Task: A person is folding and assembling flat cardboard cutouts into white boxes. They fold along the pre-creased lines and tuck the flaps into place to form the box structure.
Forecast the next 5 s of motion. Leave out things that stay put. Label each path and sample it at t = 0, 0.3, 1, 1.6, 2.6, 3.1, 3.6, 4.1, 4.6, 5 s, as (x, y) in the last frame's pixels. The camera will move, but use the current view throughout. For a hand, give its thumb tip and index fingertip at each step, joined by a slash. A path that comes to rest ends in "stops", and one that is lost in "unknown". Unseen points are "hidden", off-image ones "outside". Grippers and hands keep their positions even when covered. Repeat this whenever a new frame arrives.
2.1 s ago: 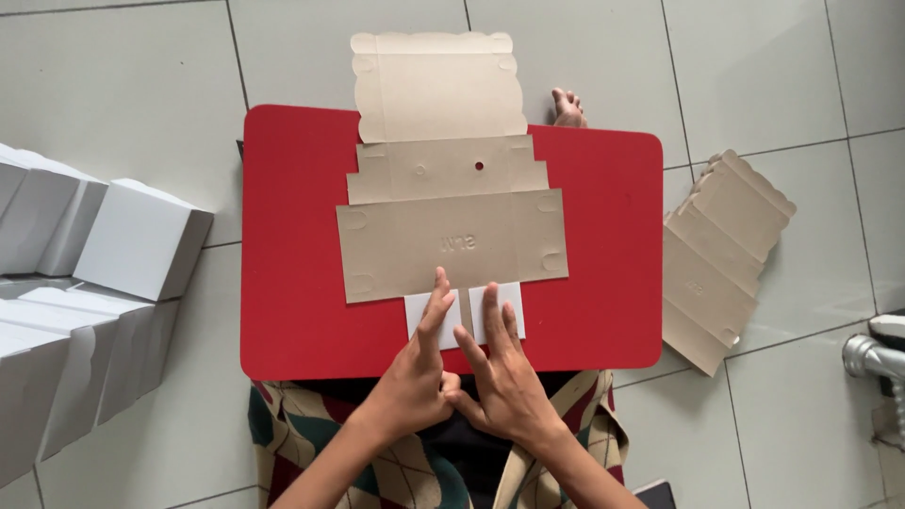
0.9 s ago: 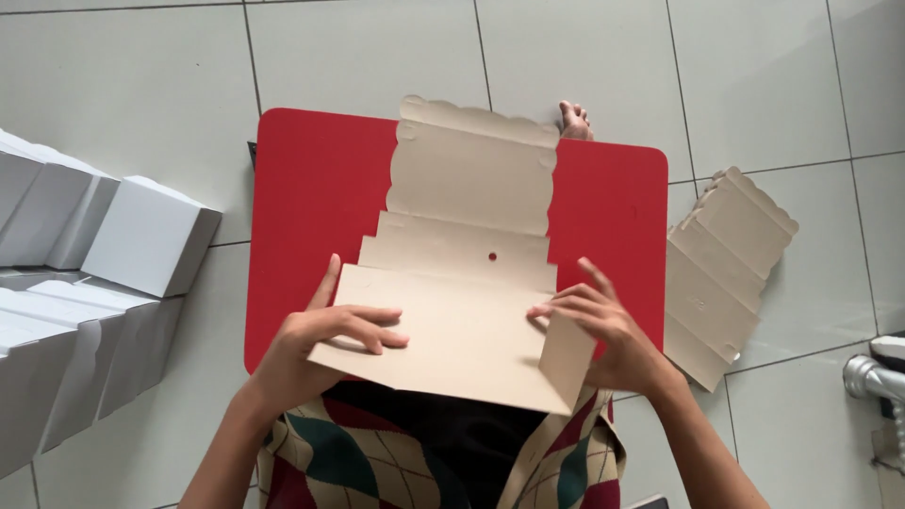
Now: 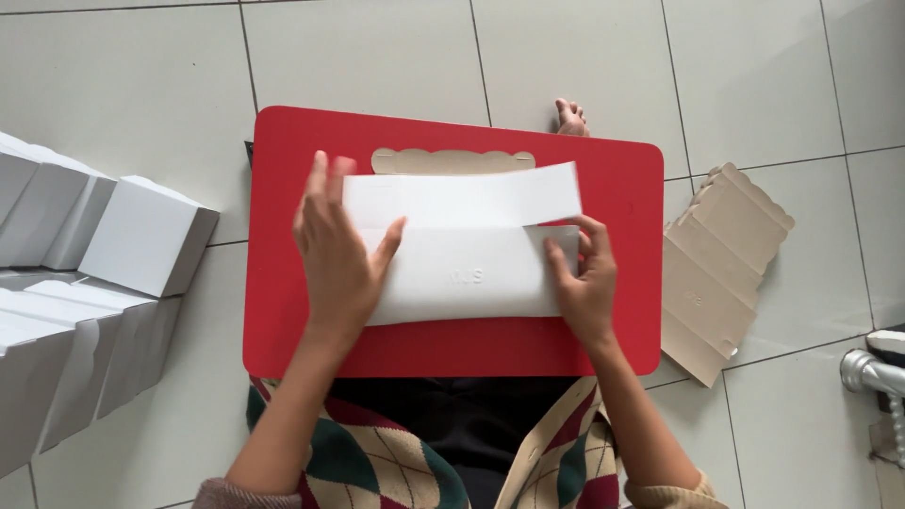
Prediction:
white and brown cardboard box blank: (460, 243) (454, 240) (454, 244) (447, 244) (483, 269) (475, 267) (463, 260) (465, 253) (462, 250) (461, 258)
left hand: (407, 223)/(347, 170) (469, 276)/(461, 228) (439, 277)/(432, 227) (398, 291)/(369, 246) (397, 299)/(369, 271) (398, 300)/(360, 268) (387, 292)/(352, 272) (449, 288)/(428, 265) (460, 317)/(472, 284) (364, 285)/(428, 276)
right hand: (552, 243)/(571, 220) (545, 243)/(568, 223) (513, 284)/(522, 257) (539, 282)/(559, 249) (583, 309)/(596, 280) (586, 300)/(606, 271) (568, 302)/(582, 263) (513, 300)/(523, 263) (494, 308)/(484, 270) (544, 271)/(515, 277)

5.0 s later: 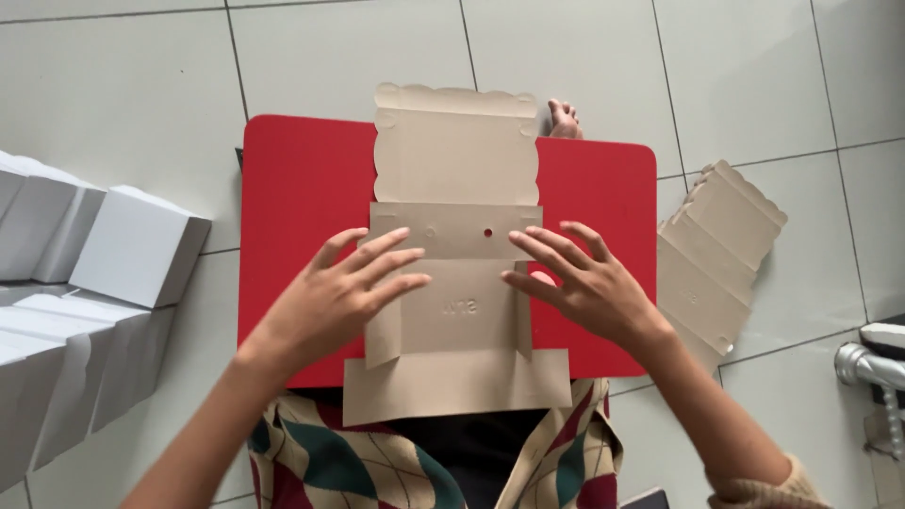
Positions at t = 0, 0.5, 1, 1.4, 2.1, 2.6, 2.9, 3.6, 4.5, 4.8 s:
white and brown cardboard box blank: (455, 257) (458, 250) (468, 191) (473, 187) (481, 181) (486, 187) (504, 180) (475, 292) stops
left hand: (358, 286)/(422, 277) (358, 287)/(372, 295) (423, 253)/(351, 195) (425, 249)/(435, 203) (420, 245)/(381, 185) (410, 237)/(377, 193) (404, 252)/(385, 240) (407, 267)/(383, 240) (432, 267)/(391, 209) (466, 270)/(398, 183)
right hand: (539, 270)/(509, 276) (554, 301)/(561, 289) (553, 196)/(579, 180) (533, 204)/(555, 175) (559, 253)/(557, 202) (591, 192)/(629, 167) (678, 203)/(689, 182) (544, 256)/(553, 236) (489, 267)/(492, 253) (485, 278)/(497, 258)

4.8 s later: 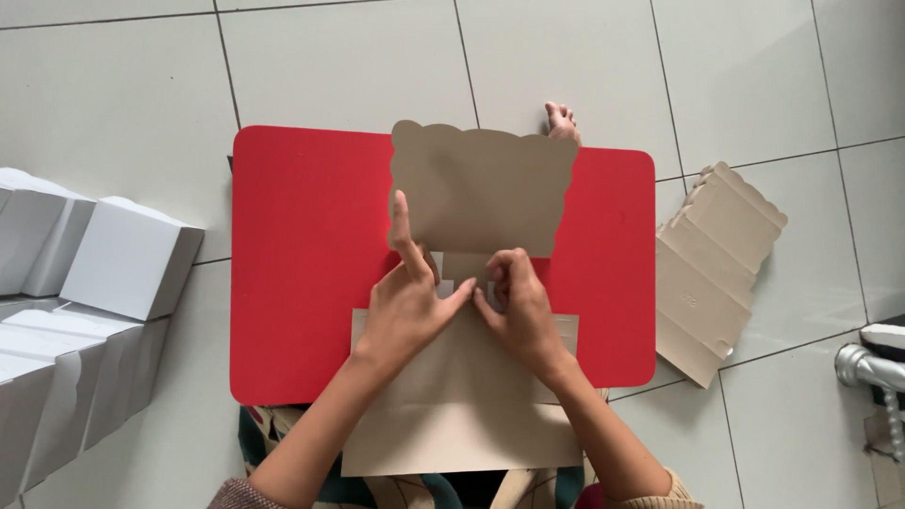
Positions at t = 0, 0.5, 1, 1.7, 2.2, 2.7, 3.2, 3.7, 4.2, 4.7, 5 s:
white and brown cardboard box blank: (467, 308) (477, 316) (475, 321) (476, 338) (481, 331) (481, 322) (479, 321) (481, 326) (484, 330) (474, 334) (474, 337)
left hand: (461, 286)/(389, 200) (390, 302)/(356, 222) (448, 168)/(446, 150) (461, 227)/(475, 191) (402, 196)/(397, 189) (417, 164)/(405, 156) (444, 166)/(412, 156) (431, 233)/(410, 172) (419, 230)/(409, 169) (438, 235)/(447, 185) (466, 239)/(469, 196)
right hand: (481, 291)/(493, 271) (573, 291)/(587, 259) (528, 180)/(523, 143) (485, 229)/(491, 188) (534, 178)/(546, 158) (538, 168)/(544, 144) (555, 157)/(558, 140) (550, 216)/(567, 176) (554, 223)/(562, 217) (519, 223)/(536, 225) (489, 222)/(511, 222)

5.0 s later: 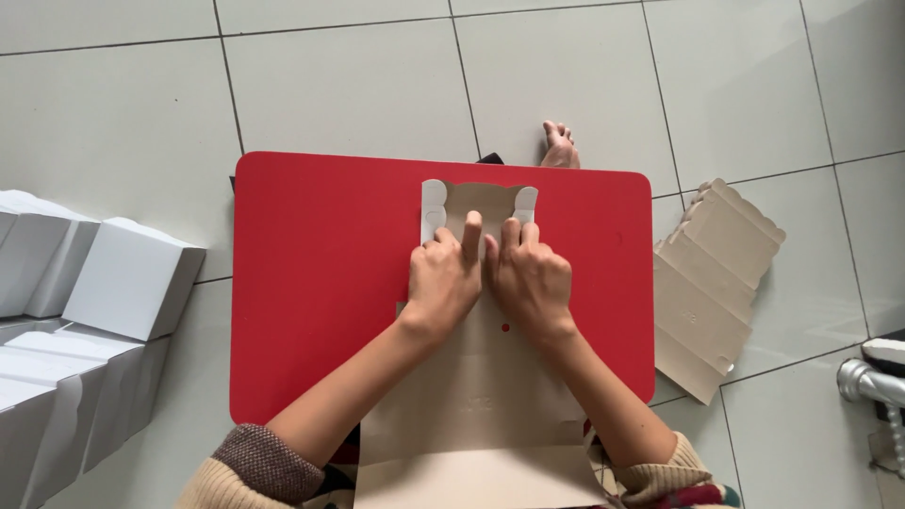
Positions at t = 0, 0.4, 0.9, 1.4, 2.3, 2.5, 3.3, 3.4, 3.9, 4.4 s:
white and brown cardboard box blank: (475, 353) (478, 336) (449, 257) (450, 259) (444, 235) (437, 236) (416, 216) (405, 195) (425, 197) (453, 218)
left hand: (467, 255)/(470, 214) (423, 246)/(426, 208) (534, 433)/(514, 356) (483, 395)/(472, 408) (475, 319)/(490, 281) (495, 314)/(489, 274) (485, 277)/(483, 264) (473, 276)/(473, 268) (464, 254)/(468, 246) (485, 262)/(494, 248)
right hand: (490, 239)/(511, 239) (549, 229)/(556, 206) (537, 260)/(549, 252) (544, 285)/(554, 260) (497, 311)/(504, 312) (489, 324)/(492, 314) (523, 325)/(524, 329) (541, 322)/(547, 325) (567, 311)/(569, 314) (535, 301)/(543, 306)

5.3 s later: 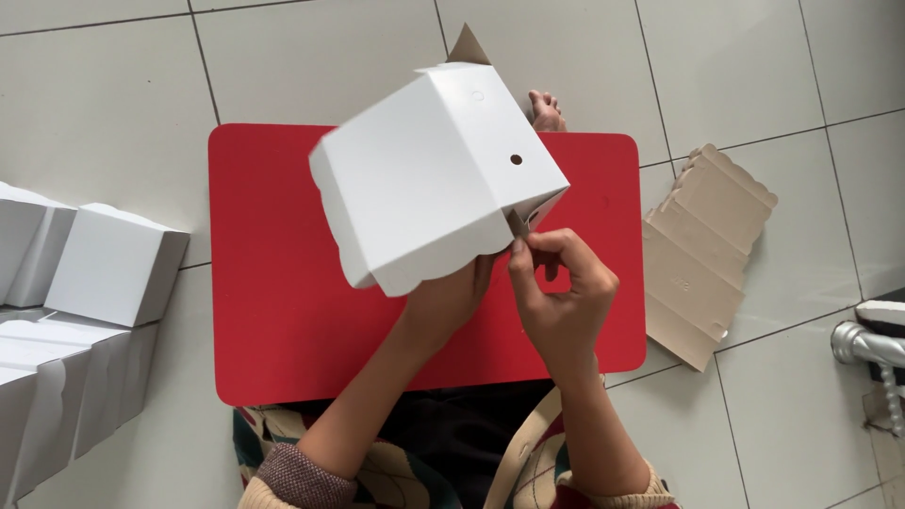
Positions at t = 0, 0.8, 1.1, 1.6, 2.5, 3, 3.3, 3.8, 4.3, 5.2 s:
white and brown cardboard box blank: (431, 177) (419, 175) (429, 177) (408, 185) (407, 187) (416, 179) (408, 182) (414, 222) (411, 232) (415, 209)
left hand: (466, 238)/(466, 202) (504, 270)/(493, 226) (502, 292)/(476, 229) (511, 261)/(494, 218) (484, 240)/(472, 214) (484, 252)/(470, 208) (465, 235)/(457, 195) (397, 215)/(427, 191) (503, 288)/(470, 252) (442, 230)/(429, 231)
right hand: (520, 239)/(520, 249) (476, 262)/(563, 187) (488, 256)/(562, 196) (482, 257)/(505, 236) (509, 236)/(503, 225) (496, 245)/(499, 238) (474, 280)/(527, 220) (495, 289)/(568, 217) (485, 293)/(582, 229) (533, 256)/(533, 231)

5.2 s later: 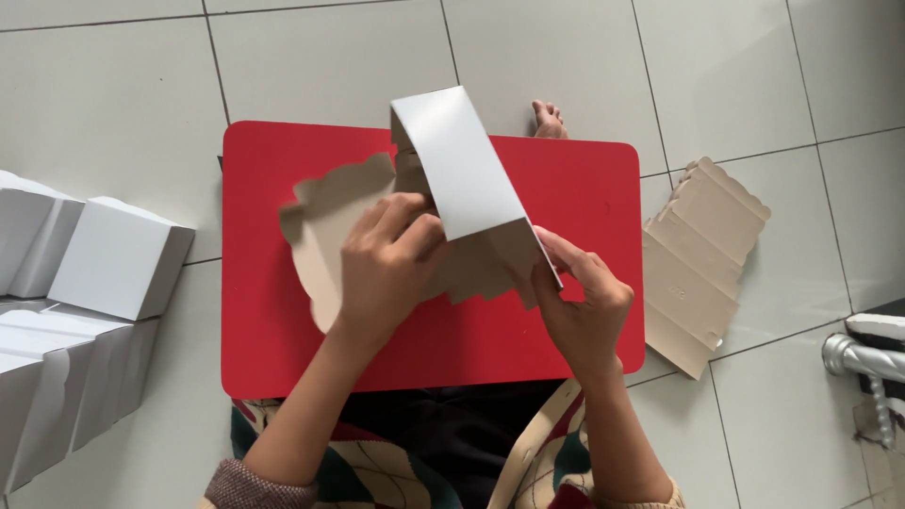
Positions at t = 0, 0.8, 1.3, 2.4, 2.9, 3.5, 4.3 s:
white and brown cardboard box blank: (424, 209) (420, 204) (415, 193) (417, 190) (422, 194) (426, 177) (413, 192)
left hand: (450, 231)/(437, 231) (467, 281)/(460, 246) (458, 248)/(444, 251) (472, 259)/(475, 250) (478, 283)/(485, 258) (471, 261)/(463, 218) (465, 225)/(457, 227)
right hand: (538, 258)/(539, 233) (523, 260)/(527, 240) (519, 273)/(525, 267) (494, 256)/(493, 270) (487, 258)/(497, 263) (475, 245)/(531, 222) (482, 238)/(493, 245)

